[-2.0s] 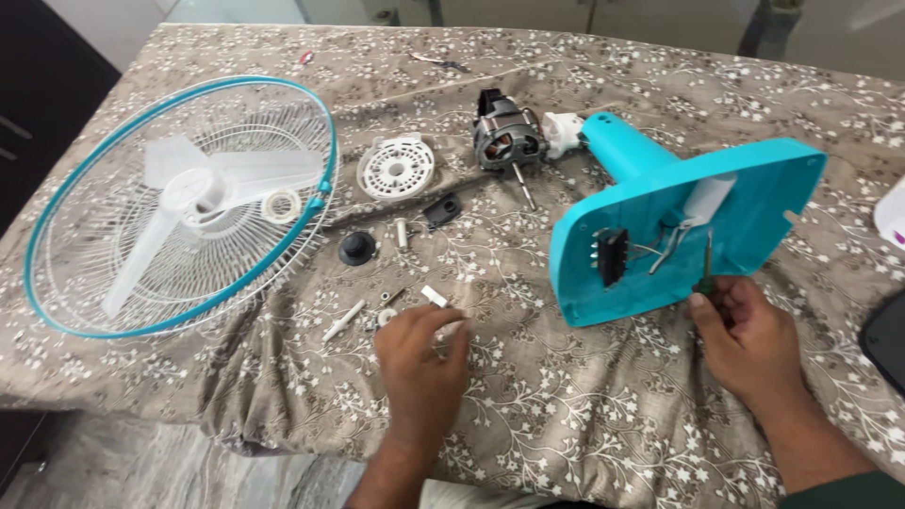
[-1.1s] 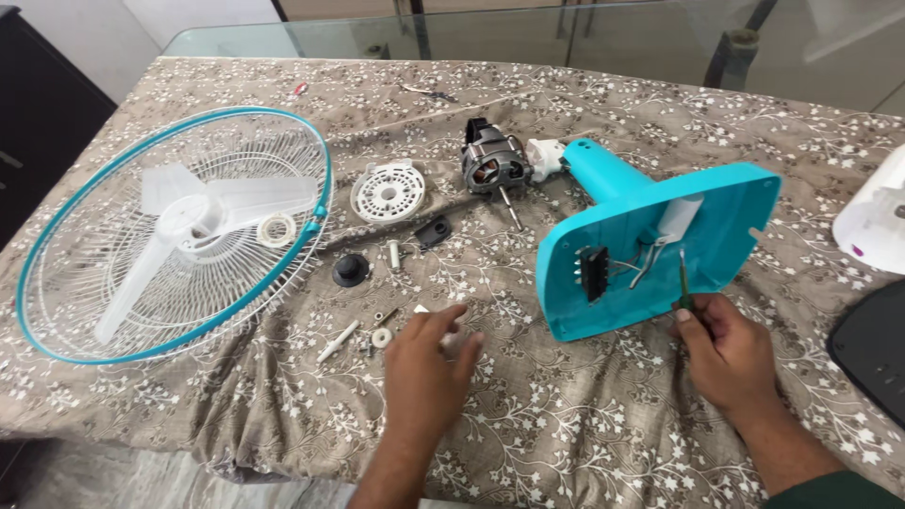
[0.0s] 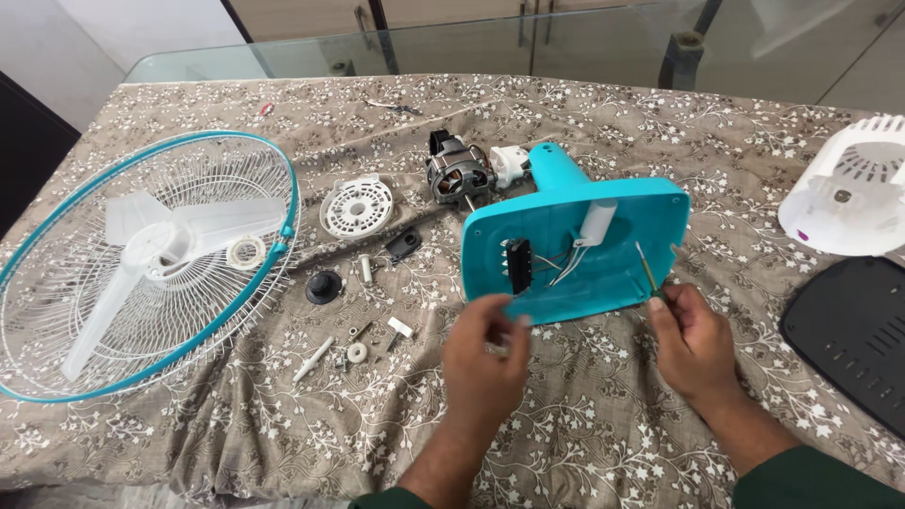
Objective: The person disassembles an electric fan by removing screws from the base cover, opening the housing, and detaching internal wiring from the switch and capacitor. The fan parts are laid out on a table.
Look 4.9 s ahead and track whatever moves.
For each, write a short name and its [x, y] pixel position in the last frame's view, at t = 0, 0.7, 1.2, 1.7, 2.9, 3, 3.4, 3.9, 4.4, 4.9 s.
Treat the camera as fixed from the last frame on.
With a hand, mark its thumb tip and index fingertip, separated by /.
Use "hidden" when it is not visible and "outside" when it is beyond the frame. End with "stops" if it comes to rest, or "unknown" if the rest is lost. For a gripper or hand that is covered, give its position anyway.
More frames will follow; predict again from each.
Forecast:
green-handled screwdriver: [652, 283] [616, 300] [618, 306] [617, 300] [619, 286] [616, 288] [619, 303] [605, 300] stops
turquoise fan base: [574, 243] [583, 234] [576, 226] [579, 226] [581, 230] [578, 230] [574, 229] [586, 230] [580, 232] [579, 231]
left hand: [525, 316]/[505, 289] [579, 275]/[573, 226] [571, 264]/[583, 226] [573, 262]/[588, 227] [600, 251]/[589, 232] [598, 247]/[587, 233] [592, 243]/[586, 230] [607, 253]/[595, 230] [596, 253]/[590, 229] [596, 255]/[582, 228]
right hand: [657, 303]/[654, 301] [633, 309]/[607, 328] [633, 298]/[600, 314] [632, 290]/[600, 308] [607, 295]/[627, 285] [605, 298]/[621, 292] [650, 309]/[620, 303] [612, 314]/[606, 308] [629, 326]/[620, 311] [639, 318]/[612, 305]

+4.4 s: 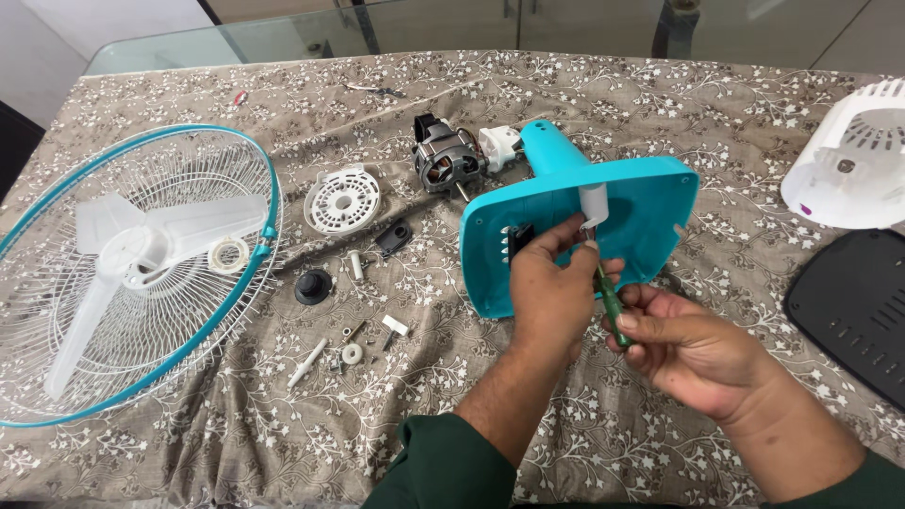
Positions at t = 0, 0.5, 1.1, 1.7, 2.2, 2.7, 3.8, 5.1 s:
white cylindrical capacitor: [594, 204] [594, 204] [594, 204] [594, 204] [594, 204] [594, 204] [584, 242] [578, 241]
left hand: [595, 243]/[587, 217] [594, 245]/[579, 216] [600, 253]/[573, 220] [608, 249]/[575, 219] [610, 249]/[576, 219] [583, 259]/[564, 227] [599, 253]/[602, 264] [594, 252]/[602, 260]

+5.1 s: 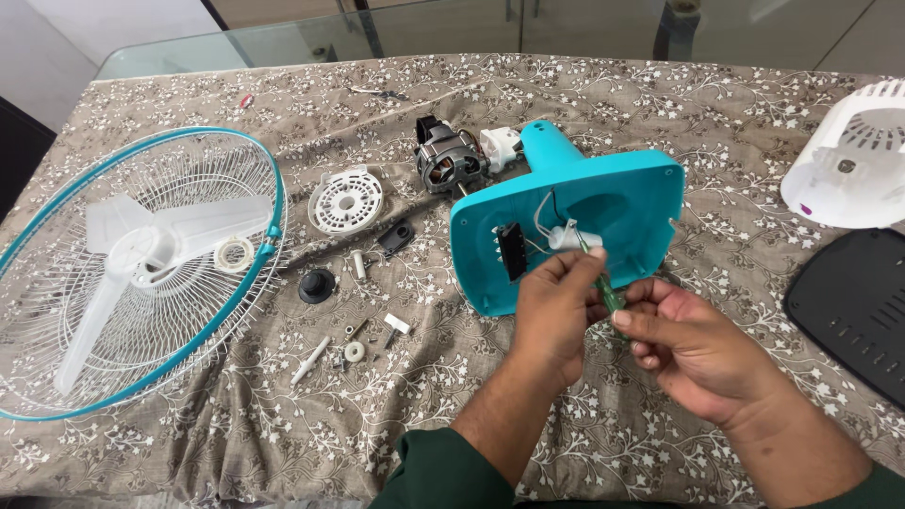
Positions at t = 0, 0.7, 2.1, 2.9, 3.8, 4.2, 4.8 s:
green-handled screwdriver: [604, 286] [531, 282] [489, 297] [487, 299] [512, 352] [372, 355] [346, 363]
white cylindrical capacitor: [577, 240] [577, 240] [576, 241] [575, 251] [574, 293] stops
left hand: [593, 252]/[602, 260] [527, 288]/[549, 294] [484, 305]/[502, 303] [483, 305]/[499, 304] [543, 363]/[540, 375] [394, 343]/[394, 338] [354, 360]/[349, 341]
right hand: [627, 316]/[626, 299] [592, 257]/[605, 246] [595, 237]/[600, 229] [592, 254]/[611, 237] [557, 371]/[566, 347] [549, 383]/[554, 370] [556, 377]/[561, 365]

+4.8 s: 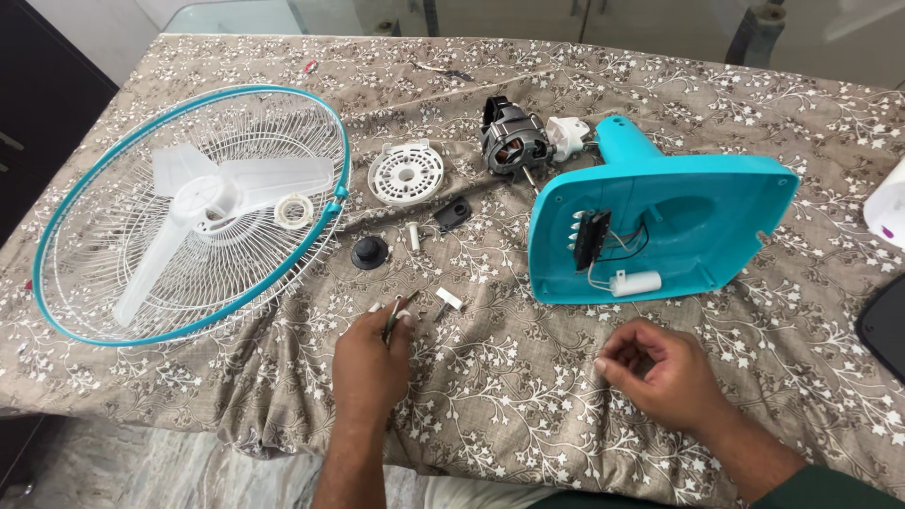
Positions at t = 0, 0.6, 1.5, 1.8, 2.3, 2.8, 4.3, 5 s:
green-handled screwdriver: [392, 325] [394, 342] [393, 350] stops
white cylindrical capacitor: [636, 283] [622, 287] [623, 379] [612, 386] [617, 386] [618, 384] [639, 395] [642, 396]
left hand: [408, 319]/[402, 301] [419, 332]/[395, 302] [628, 320]/[631, 311] [627, 314]/[630, 314] [633, 311]/[636, 316] [629, 310]/[628, 311] [623, 314]/[620, 320] [617, 311]/[614, 319]
right hand: [605, 365]/[611, 354] [609, 309]/[618, 268] [625, 385]/[631, 357] [651, 305]/[641, 295] [646, 299]/[634, 300] [644, 298]/[635, 304] [631, 316]/[628, 314] [628, 321]/[626, 320]

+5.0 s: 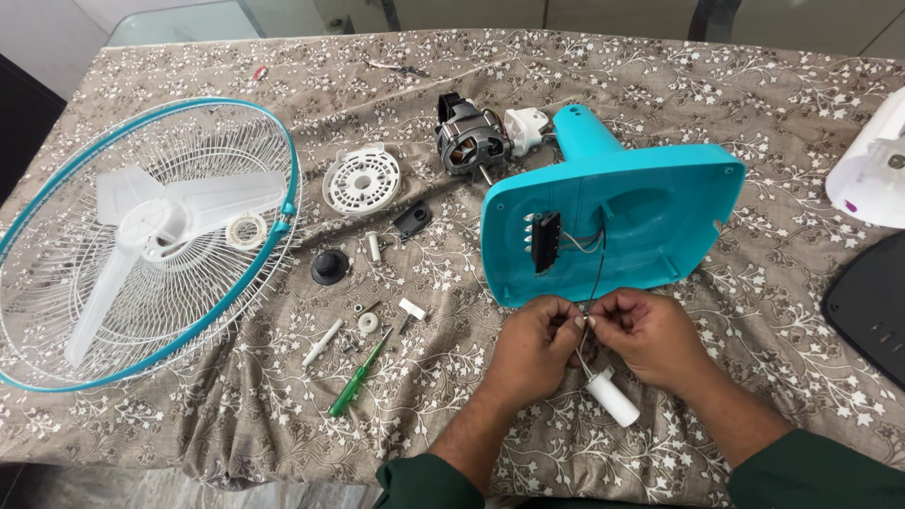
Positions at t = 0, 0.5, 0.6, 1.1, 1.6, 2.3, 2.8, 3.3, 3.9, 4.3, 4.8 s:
white cylindrical capacitor: [614, 400] [607, 398] [607, 397] [605, 395] [597, 395] [588, 402] [594, 392] [594, 395] [596, 396] [594, 405] [594, 393]
right hand: [596, 323]/[595, 322] [602, 320]/[596, 319] [605, 315]/[593, 312] [605, 316]/[599, 319] [608, 313]/[602, 319] [598, 307]/[594, 315] [596, 314]/[592, 319] [598, 313]/[596, 318] [605, 311]/[601, 316] [620, 296]/[616, 299] [625, 304]/[622, 302]

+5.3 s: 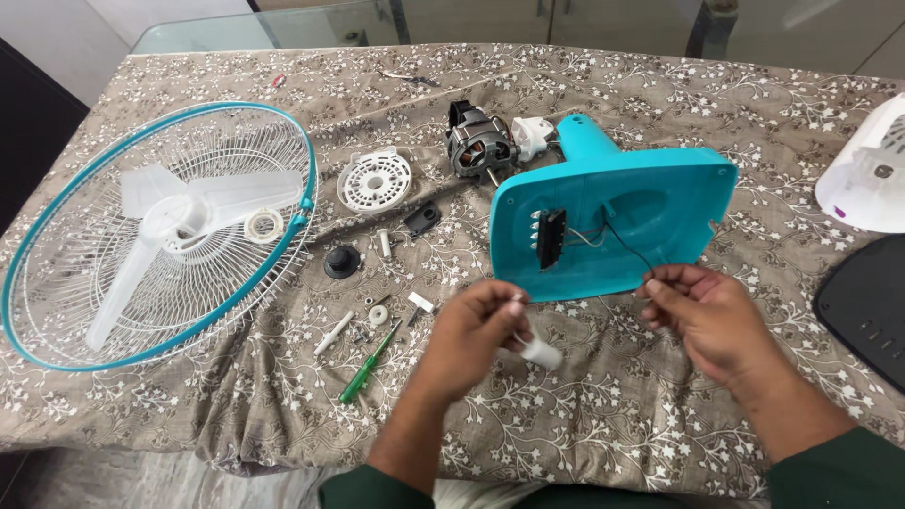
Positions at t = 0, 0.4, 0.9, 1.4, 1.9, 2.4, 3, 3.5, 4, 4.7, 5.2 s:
white cylindrical capacitor: [540, 353] [428, 313] [352, 251] [363, 250] stops
left hand: [516, 304]/[526, 301] [388, 277]/[397, 279] [326, 257]/[323, 256] [326, 293]/[328, 278] [327, 340]/[314, 324] [321, 344]/[309, 325] [533, 332]/[521, 286] [561, 261]/[526, 225] [551, 248]/[524, 225] [563, 259]/[541, 233] [559, 263]/[540, 212]
right hand: [657, 285]/[650, 281] [682, 269]/[672, 278] [689, 269]/[681, 279] [666, 293]/[670, 286] [566, 322]/[587, 323] [546, 338]/[560, 336] [653, 277]/[670, 272] [677, 273]/[699, 253] [673, 277]/[687, 266] [665, 284]/[682, 282] [664, 283]/[682, 278]

